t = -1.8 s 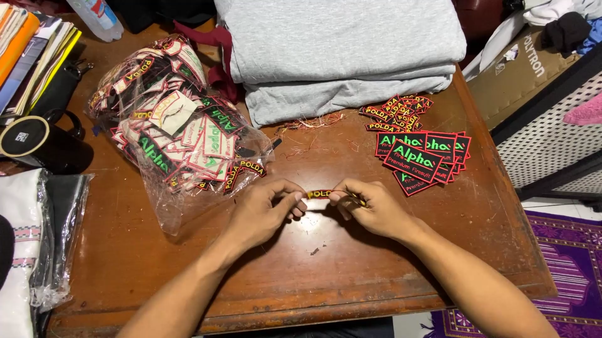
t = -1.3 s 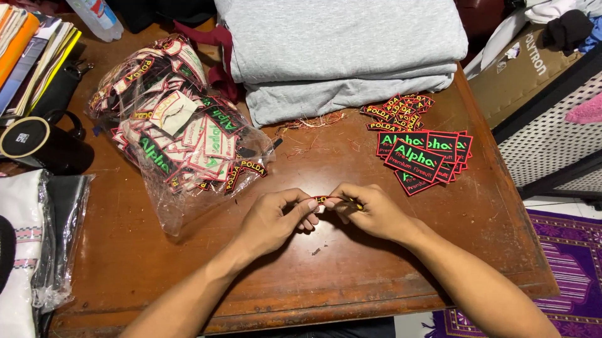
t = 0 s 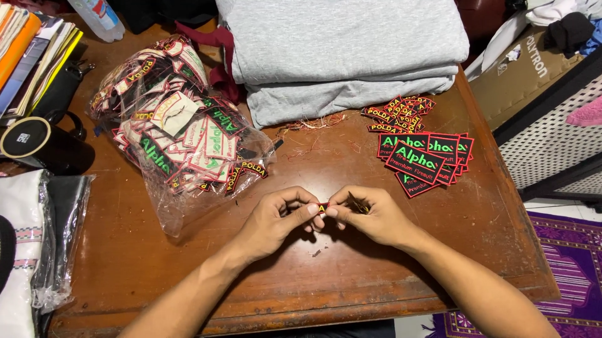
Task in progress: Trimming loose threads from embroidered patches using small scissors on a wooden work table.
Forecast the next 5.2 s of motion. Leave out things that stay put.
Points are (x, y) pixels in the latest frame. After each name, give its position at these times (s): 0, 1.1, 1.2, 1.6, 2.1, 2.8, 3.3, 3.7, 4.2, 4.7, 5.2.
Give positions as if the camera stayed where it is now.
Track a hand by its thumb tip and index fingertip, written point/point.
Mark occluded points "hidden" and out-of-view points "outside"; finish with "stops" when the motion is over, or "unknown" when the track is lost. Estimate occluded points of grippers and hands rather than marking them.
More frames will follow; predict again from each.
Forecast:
curved black POLDA patch with red border: (321, 208) (311, 205) (311, 205) (316, 215) (319, 225) (322, 230) stops
yellow-handled thread snips: (357, 204) (352, 180) (352, 186) (353, 198) (356, 209) (354, 210) (354, 211) (354, 212) (360, 205) (355, 210) (356, 209)
left hand: (317, 207)/(323, 209) (306, 196)/(306, 196) (306, 197)/(306, 197) (309, 207)/(311, 208) (317, 219)/(316, 215) (320, 223)/(318, 219) stops
right hand: (329, 210)/(326, 211) (344, 186)/(339, 159) (342, 192)/(340, 164) (348, 206)/(340, 188) (345, 219)/(346, 198) (346, 219)/(345, 200) (346, 220)/(344, 201) (346, 220)/(345, 202) (354, 213)/(349, 193) (347, 218)/(345, 198) (349, 217)/(346, 197)

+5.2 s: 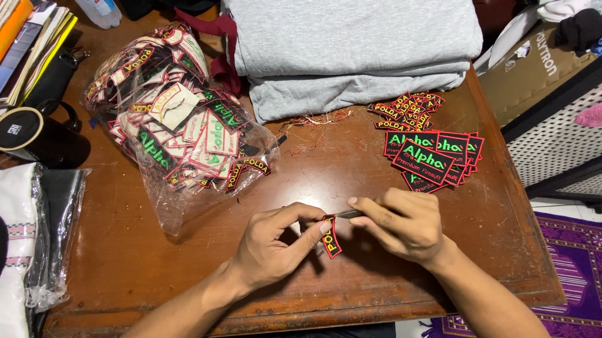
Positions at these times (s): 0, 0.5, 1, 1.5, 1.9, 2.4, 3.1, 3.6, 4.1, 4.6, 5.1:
curved black POLDA patch with red border: (330, 236) (328, 230) (326, 225) (328, 217) (329, 217) (329, 216) (328, 218) (325, 219) stops
left hand: (326, 228)/(325, 222) (323, 221)/(327, 219) (320, 215)/(326, 211) (319, 212)/(321, 208) (318, 211)/(321, 208) (319, 210)/(319, 212) stops
right hand: (357, 220)/(354, 200) (355, 216)/(355, 194) (351, 211)/(351, 192) (349, 207)/(352, 189) (348, 208)/(352, 191) (344, 211)/(350, 189) (344, 213)/(349, 196) (344, 215)/(347, 196) (343, 217)/(346, 197) (345, 218)/(345, 200) (351, 216)/(348, 199)

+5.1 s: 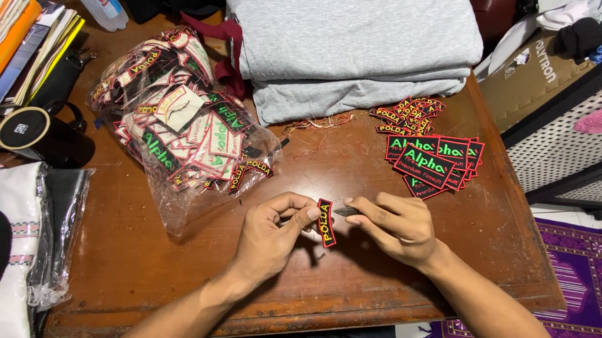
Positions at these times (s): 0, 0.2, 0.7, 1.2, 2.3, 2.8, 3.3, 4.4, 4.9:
curved black POLDA patch with red border: (325, 223) (326, 218) (323, 211) (327, 212) (327, 205) stops
left hand: (318, 211)/(321, 214) (318, 206)/(319, 210) (316, 202)/(318, 202) (316, 207)/(318, 202) (318, 207)/(318, 203) (319, 208)/(319, 204) (319, 207)/(320, 205) (318, 206)/(316, 207) (319, 206)/(315, 208)
right hand: (354, 218)/(351, 201) (357, 213)/(354, 196) (348, 214)/(352, 193) (349, 207)/(354, 188) (348, 209)/(351, 187) (348, 210)/(352, 189) (348, 211)/(350, 189) stops

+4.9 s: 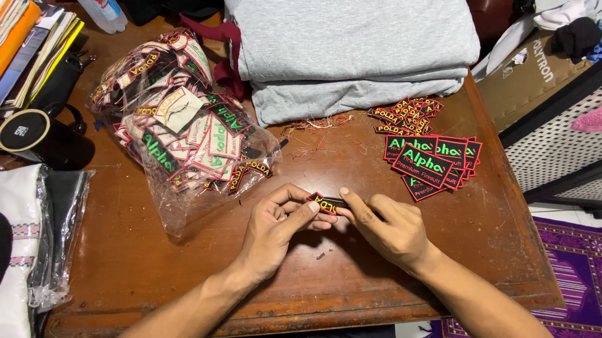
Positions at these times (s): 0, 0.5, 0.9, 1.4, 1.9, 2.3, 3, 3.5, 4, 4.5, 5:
curved black POLDA patch with red border: (324, 205) (322, 200) (326, 210) (330, 216) stops
left hand: (317, 206)/(313, 208) (313, 203)/(311, 204) (318, 207)/(320, 212) stops
right hand: (342, 209)/(345, 192) (340, 216)/(345, 197) (346, 213)/(347, 193) (349, 220)/(344, 197) (350, 220)/(344, 200) (349, 219)/(343, 200) (350, 218)/(344, 199) (352, 212)/(350, 194) stops

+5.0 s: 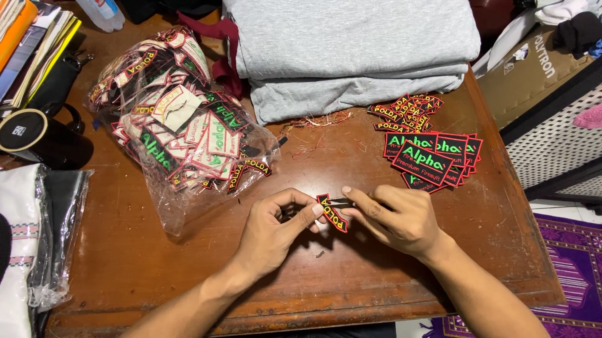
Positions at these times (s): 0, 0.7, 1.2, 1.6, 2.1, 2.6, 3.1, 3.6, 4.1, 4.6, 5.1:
curved black POLDA patch with red border: (331, 214) (330, 215) (330, 219) (331, 221) (331, 215) (327, 209) (331, 219) (332, 226) (334, 207) (326, 202) (322, 208)
yellow-handled thread snips: (358, 202) (357, 206) (355, 209) (355, 209) (356, 206) (346, 218) (366, 193) (360, 212) (371, 202) (365, 209) (366, 209)
left hand: (322, 209)/(321, 214) (321, 209)/(323, 214) (320, 212)/(322, 215) (322, 213)/(323, 216) (321, 211)/(321, 216) (320, 209)/(319, 212) (324, 213)/(323, 215) (335, 216)/(330, 226) (315, 203)/(318, 214) (317, 204)/(319, 204) (324, 209)/(326, 210)
right hand: (347, 209)/(348, 190) (351, 212)/(345, 197) (350, 217)/(345, 197) (350, 217)/(346, 199) (350, 214)/(346, 197) (341, 226)/(341, 210) (362, 214)/(351, 165) (338, 217)/(337, 218) (344, 202)/(340, 205) (340, 212)/(335, 206) (340, 206)/(337, 195)

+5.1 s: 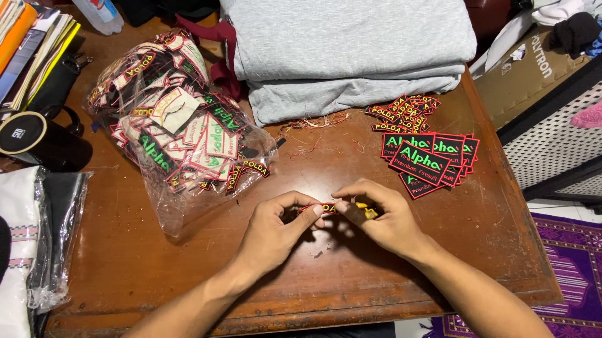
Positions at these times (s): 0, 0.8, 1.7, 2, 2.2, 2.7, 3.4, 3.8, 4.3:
curved black POLDA patch with red border: (320, 208) (325, 213) (321, 213) (327, 207) (326, 218) (325, 198) (318, 193) stops
yellow-handled thread snips: (363, 209) (354, 228) (363, 215) (368, 210) (361, 219) (364, 199) (348, 200) stops
left hand: (322, 209)/(324, 210) (327, 216)/(331, 217) (324, 217)/(326, 222) (309, 209)/(324, 207) (317, 202)/(329, 208) (317, 206)/(325, 195) (309, 203)/(317, 193) (313, 206)/(319, 195) (316, 208)/(321, 201)
right hand: (337, 206)/(334, 195) (336, 221)/(336, 202) (339, 213)/(336, 209) (343, 203)/(340, 205) (338, 210)/(335, 212) (347, 203)/(346, 180) (342, 207)/(340, 181) stops

